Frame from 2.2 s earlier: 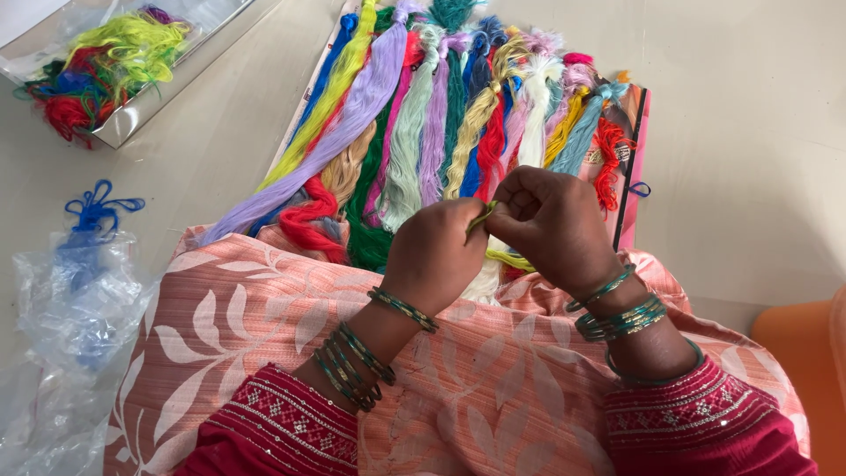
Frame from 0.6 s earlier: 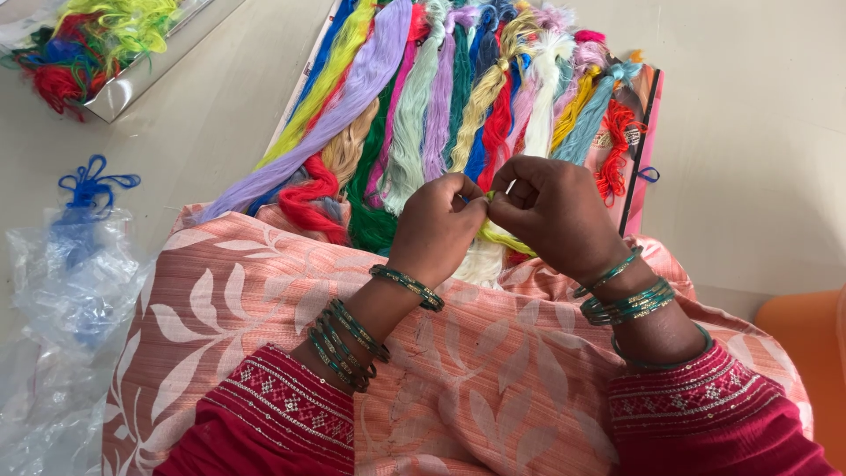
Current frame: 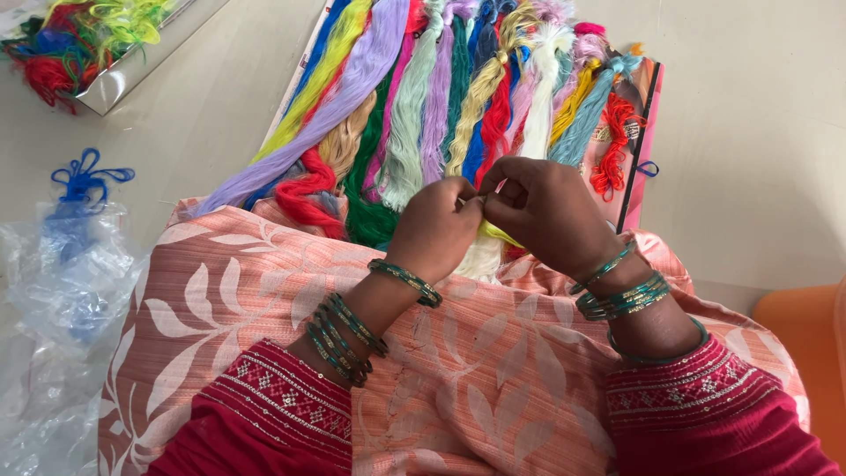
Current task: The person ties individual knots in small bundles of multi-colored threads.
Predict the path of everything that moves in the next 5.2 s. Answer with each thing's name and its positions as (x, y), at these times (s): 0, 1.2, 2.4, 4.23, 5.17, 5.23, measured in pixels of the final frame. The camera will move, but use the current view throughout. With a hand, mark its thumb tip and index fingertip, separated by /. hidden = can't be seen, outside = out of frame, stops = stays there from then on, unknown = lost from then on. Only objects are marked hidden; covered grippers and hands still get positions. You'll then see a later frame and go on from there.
small lime-green thread bundle: (486, 222) (494, 237) (503, 241) (503, 241) (594, 142) (601, 141)
left hand: (480, 199)/(475, 201) (489, 210)/(488, 204) (491, 202)/(496, 202) (444, 157)/(447, 154) (494, 187)/(510, 216) (481, 190)/(486, 214)
right hand: (488, 204)/(492, 197) (492, 197)/(485, 190) (527, 135)/(534, 142) unknown

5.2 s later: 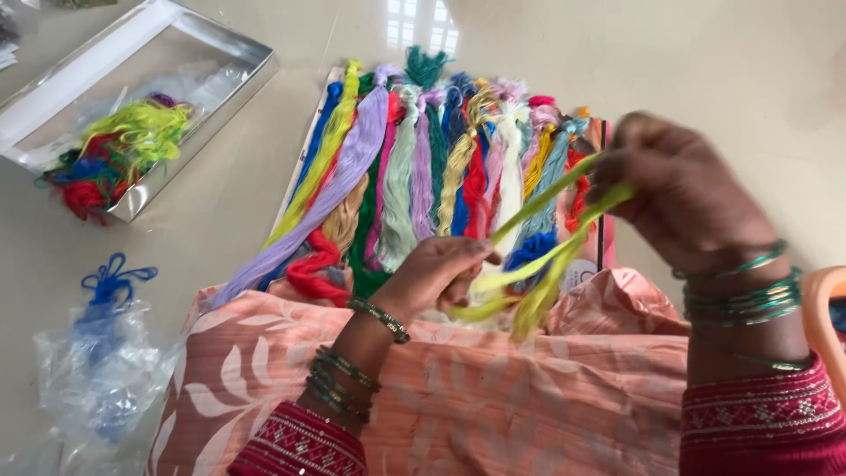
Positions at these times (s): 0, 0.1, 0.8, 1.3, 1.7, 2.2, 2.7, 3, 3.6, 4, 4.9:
small lime-green thread bundle: (545, 201) (552, 198) (511, 249) (484, 247) (474, 241) (478, 226) (477, 226) (476, 226) (472, 234) stops
left hand: (477, 239)/(495, 263) (466, 244)/(474, 263) (463, 223)/(490, 265) (459, 217)/(481, 253) (452, 218)/(466, 243) (470, 232)/(471, 232) (461, 228)/(469, 232) (460, 229)/(469, 234) (464, 240)/(473, 238) (463, 246)/(473, 241) (464, 246)/(470, 233)
right hand: (596, 176)/(612, 177) (634, 153)/(651, 156) (524, 219)/(511, 225) (517, 228)/(495, 230) (489, 247)/(468, 230) (488, 236)/(477, 223) (486, 236)/(472, 222) (484, 234)/(476, 219) (479, 242)/(481, 232) (473, 248)/(479, 236) (479, 239)/(490, 237)

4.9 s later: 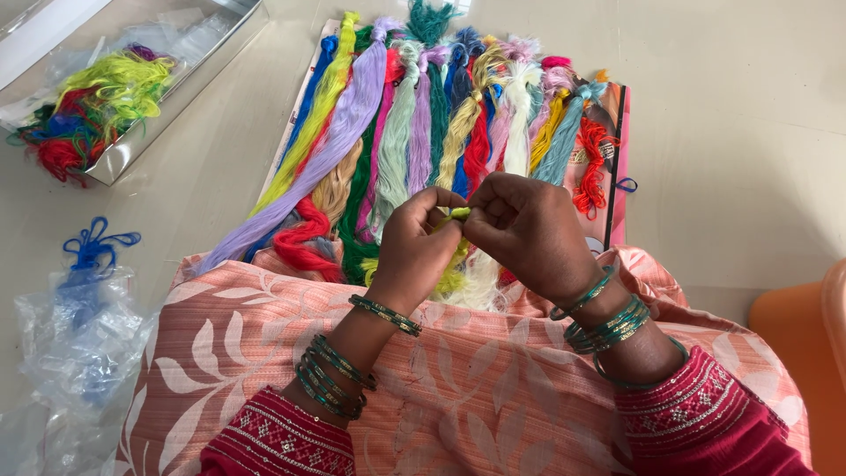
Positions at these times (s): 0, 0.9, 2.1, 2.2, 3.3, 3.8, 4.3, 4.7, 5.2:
small lime-green thread bundle: (459, 213) (456, 221) (454, 236) (454, 237) (458, 250) (460, 253) (461, 253) (462, 256) (388, 269)
left hand: (457, 224)/(464, 211) (461, 228)/(469, 222) (466, 236)/(465, 228) (466, 236)/(465, 228) (466, 250)/(465, 240) (467, 251)/(467, 244) (467, 252)/(467, 246) (469, 255)/(468, 251) (471, 259)/(467, 254)
right hand: (472, 218)/(484, 216) (467, 225)/(473, 217) (465, 231)/(468, 223) (464, 231)/(468, 223) (462, 238)/(463, 231) (466, 240)/(467, 235) (467, 241)/(468, 237) (469, 246)/(471, 244) (470, 253)/(470, 250)

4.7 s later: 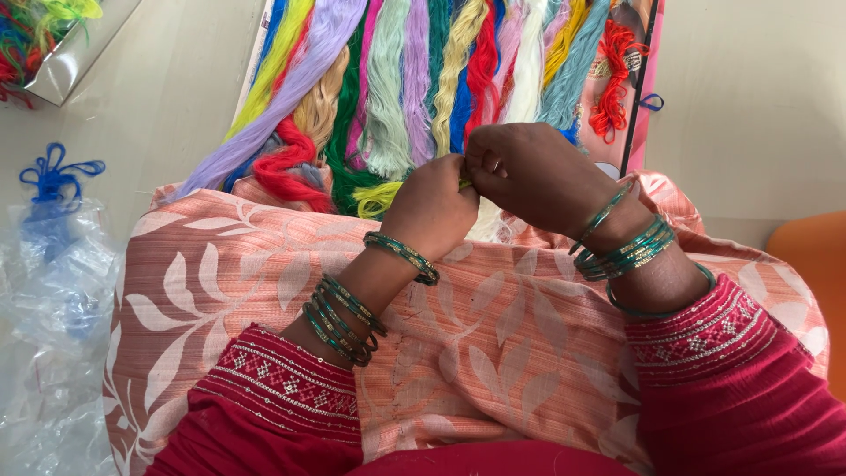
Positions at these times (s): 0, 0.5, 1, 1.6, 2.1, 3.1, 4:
small lime-green thread bundle: (464, 184) (382, 199) (381, 198) (381, 199) (382, 198) (387, 196) (371, 201)
left hand: (472, 182)/(471, 178) (474, 188)/(470, 182) (473, 188)/(469, 185) (474, 193)/(469, 190) (475, 197)/(468, 191) (480, 216)/(468, 205) (476, 167)/(469, 169)
right hand: (473, 171)/(474, 168) (474, 179)/(473, 176) (473, 184)/(475, 180) (473, 187)/(476, 182) (475, 187)/(478, 183) (474, 193)/(477, 189) (471, 158)/(474, 149)

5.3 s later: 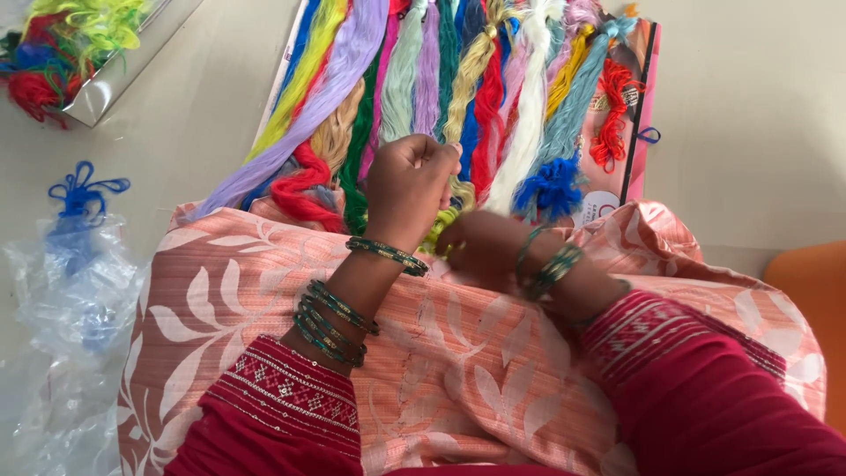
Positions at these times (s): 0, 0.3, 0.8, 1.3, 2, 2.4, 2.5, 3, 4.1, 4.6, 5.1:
small lime-green thread bundle: (442, 227) (433, 235) (482, 202) (490, 164) (497, 166) (528, 140) (526, 145) (472, 187) (495, 160) (494, 165) (492, 169)
left hand: (455, 144)/(451, 170) (451, 148)/(449, 171) (465, 145)/(486, 165) (485, 161)/(492, 172) (493, 172)/(504, 193) (446, 145)/(452, 166) (447, 149)/(453, 170) (466, 157)/(468, 178) (430, 130)/(434, 162) (479, 173)/(472, 156) (485, 178)/(477, 181)
right hand: (455, 255)/(450, 252) (452, 264)/(460, 263) (490, 190)/(485, 185) (510, 135)/(502, 124) (532, 141)/(510, 137) (662, 131)/(642, 128) (683, 129)/(665, 130) (495, 211)/(480, 146) (528, 165)/(508, 163) (514, 165)/(499, 170) (503, 170)/(492, 175)

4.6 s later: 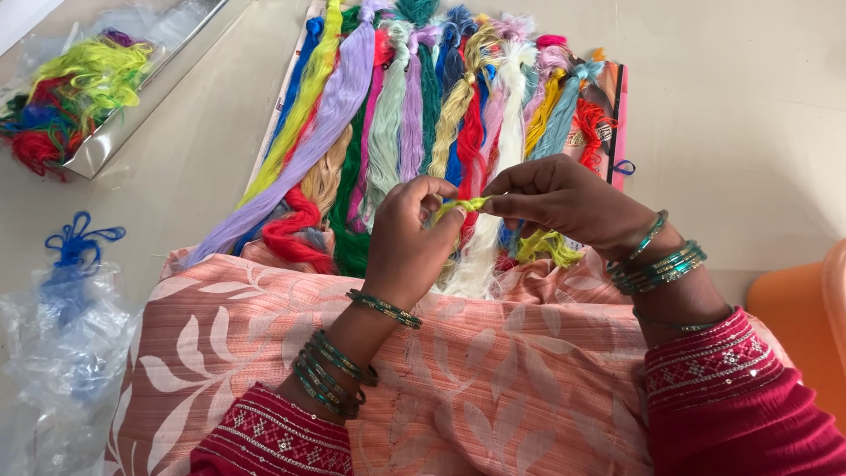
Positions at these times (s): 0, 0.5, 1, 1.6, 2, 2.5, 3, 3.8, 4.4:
small lime-green thread bundle: (473, 204) (472, 207) (471, 213) (500, 248) (496, 249) (490, 252) (483, 249) (487, 262) (476, 252)
left hand: (459, 211)/(452, 196) (465, 216)/(458, 218) (467, 219)/(460, 227) (474, 224)/(468, 231) (474, 225)/(468, 231) (484, 241)/(474, 238) (487, 251)/(474, 249) (491, 259)/(476, 257) (486, 293)/(476, 275)
right hand: (491, 204)/(479, 208) (481, 208)/(473, 213) (477, 211)/(467, 209) (473, 214)/(464, 216) (471, 214)/(463, 217) (476, 223)/(469, 216) (477, 230)/(467, 221) (475, 235)/(466, 220) (476, 237)/(466, 218)

